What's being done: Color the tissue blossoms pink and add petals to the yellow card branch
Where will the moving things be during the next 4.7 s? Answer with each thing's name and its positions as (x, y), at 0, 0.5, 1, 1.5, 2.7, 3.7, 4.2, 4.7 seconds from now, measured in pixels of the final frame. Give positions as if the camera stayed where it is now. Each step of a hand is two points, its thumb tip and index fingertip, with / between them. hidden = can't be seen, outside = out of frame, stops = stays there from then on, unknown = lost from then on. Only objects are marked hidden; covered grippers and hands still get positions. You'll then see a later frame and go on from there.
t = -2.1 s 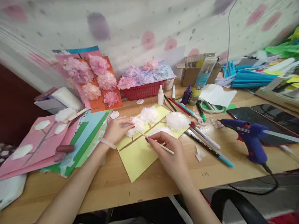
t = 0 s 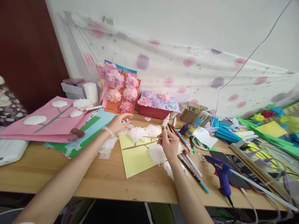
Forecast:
thin wooden stick: (159, 138) (163, 144) (160, 142) (157, 140) (152, 143) (154, 141) (152, 141) (156, 141)
small white tissue piece: hidden (117, 122) (119, 122) (137, 132) hidden hidden hidden hidden
left hand: (130, 123)/(132, 117) (120, 124)/(118, 124) (120, 123)/(117, 122) (137, 135)/(135, 130) (135, 149)/(134, 125) stops
right hand: (162, 127)/(158, 138) (172, 133)/(161, 146) (164, 133)/(157, 144) (161, 131)/(156, 141) (152, 136)/(152, 147) (159, 132)/(153, 143) (152, 133)/(151, 144) (156, 133)/(154, 135)

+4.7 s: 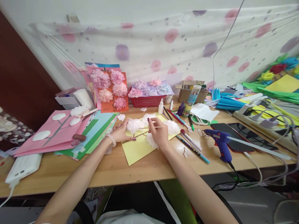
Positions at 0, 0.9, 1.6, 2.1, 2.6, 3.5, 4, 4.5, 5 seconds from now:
small white tissue piece: hidden hidden (119, 126) (117, 123) (137, 129) hidden hidden hidden hidden
left hand: (136, 140)/(130, 120) (105, 105)/(106, 105) (118, 124)/(116, 124) (117, 122)/(114, 120) (137, 130)/(135, 124) (133, 140)/(128, 118) (133, 140)/(127, 117) (133, 141)/(128, 118) (133, 141)/(130, 118)
right hand: (149, 120)/(148, 123) (150, 119)/(148, 121) (151, 119)/(149, 120) (152, 119)/(149, 119) (153, 118)/(151, 119) (148, 123)/(145, 119) (144, 124)/(141, 119) (150, 121)/(148, 117) (144, 123)/(142, 119)

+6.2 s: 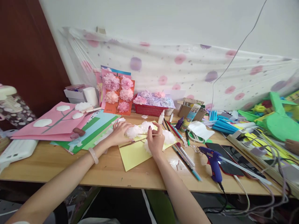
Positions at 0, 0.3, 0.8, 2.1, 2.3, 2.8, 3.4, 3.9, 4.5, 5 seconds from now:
thin wooden stick: (148, 134) (147, 134) (146, 134) (157, 131) (158, 130) (149, 136) (145, 142) (143, 150) (144, 155) (154, 153)
small white tissue piece: hidden hidden hidden hidden (126, 121) (124, 125) (117, 130) (117, 135) hidden hidden
left hand: (133, 140)/(134, 127) (133, 137)/(134, 130) (135, 134)/(137, 133) (123, 119)/(125, 120) (123, 119)/(126, 118) (130, 132)/(131, 125) (120, 132)/(125, 126) (117, 133)/(123, 133) (117, 136)/(121, 137) (107, 131)/(102, 138)
right hand: (150, 128)/(151, 124) (149, 127)/(150, 124) (146, 128)/(148, 124) (161, 125)/(165, 124) (163, 125)/(166, 123) (155, 131)/(155, 129) (148, 144)/(149, 144) (148, 158)/(149, 162) (152, 161)/(153, 170) (159, 160)/(160, 166)

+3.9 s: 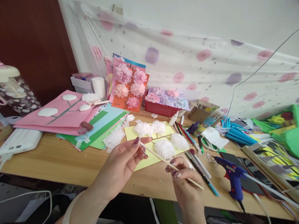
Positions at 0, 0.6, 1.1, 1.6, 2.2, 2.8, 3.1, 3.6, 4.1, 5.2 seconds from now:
thin wooden stick: (171, 166) (169, 169) (176, 164) (174, 171) (233, 180) (192, 169) (184, 155) (257, 172) (213, 151) (221, 142)
left hand: (140, 141)/(145, 140) (138, 142)/(141, 142) (128, 136)/(120, 144) (148, 140)/(147, 145) (198, 183)/(205, 172) (200, 171)/(196, 180) (186, 159)/(182, 163) (165, 149)/(160, 146) (196, 181)/(183, 193) (135, 145)/(137, 138)
right hand: (174, 174)/(177, 179) (176, 176)/(176, 186) (185, 176)/(183, 182) (191, 180)/(187, 198) (233, 186)/(237, 172) (198, 174)/(186, 160) (197, 180)/(188, 160) (243, 178)/(233, 176) (206, 155)/(201, 157) (202, 149)/(202, 152)

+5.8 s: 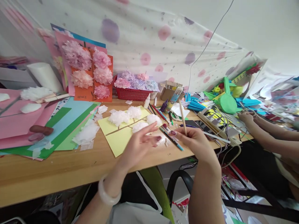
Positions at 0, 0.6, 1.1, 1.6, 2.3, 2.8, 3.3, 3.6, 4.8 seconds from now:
thin wooden stick: (183, 118) (166, 119) hidden hidden (161, 101) (143, 112) (138, 114) stops
small white tissue piece: hidden hidden hidden hidden hidden (97, 106) (121, 115) (118, 117) (117, 115)
left hand: (157, 137)/(156, 125) (144, 121)/(144, 123) (70, 111)/(75, 111) (129, 132)/(130, 126) (97, 115)/(101, 113) (98, 109)/(95, 108) (122, 119)/(119, 117) (119, 118)/(116, 116) (118, 115)/(115, 114)
right hand: (172, 132)/(173, 139) (157, 136)/(154, 120) unknown

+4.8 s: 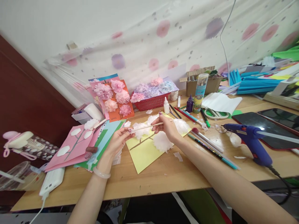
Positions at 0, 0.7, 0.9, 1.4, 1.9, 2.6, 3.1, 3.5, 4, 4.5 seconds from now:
thin wooden stick: (148, 127) (149, 127) (149, 127) (153, 129) (157, 126) (155, 128) (157, 127) (159, 124) (156, 127) (154, 126)
small white tissue piece: (132, 131) (134, 132) (134, 132) (140, 135) (142, 132) hidden hidden hidden hidden hidden
small white tissue piece: hidden hidden hidden hidden hidden hidden hidden hidden (121, 127) (136, 133)
left hand: (131, 131)/(131, 130) (133, 132)/(134, 131) (134, 133)/(134, 131) (140, 136)/(138, 134) (140, 134)/(141, 133) (139, 137)/(137, 128) (140, 147)/(133, 127) (114, 132)/(115, 130) (121, 133)/(122, 125) (133, 136)/(135, 130)
right hand: (158, 113)/(153, 124) (158, 114)/(152, 125) (158, 113)/(152, 125) (160, 113)/(156, 127) (164, 111)/(158, 126) (156, 118)/(154, 131) (160, 115)/(156, 128) (167, 112)/(162, 123) (164, 113)/(159, 125) (162, 112)/(158, 124)

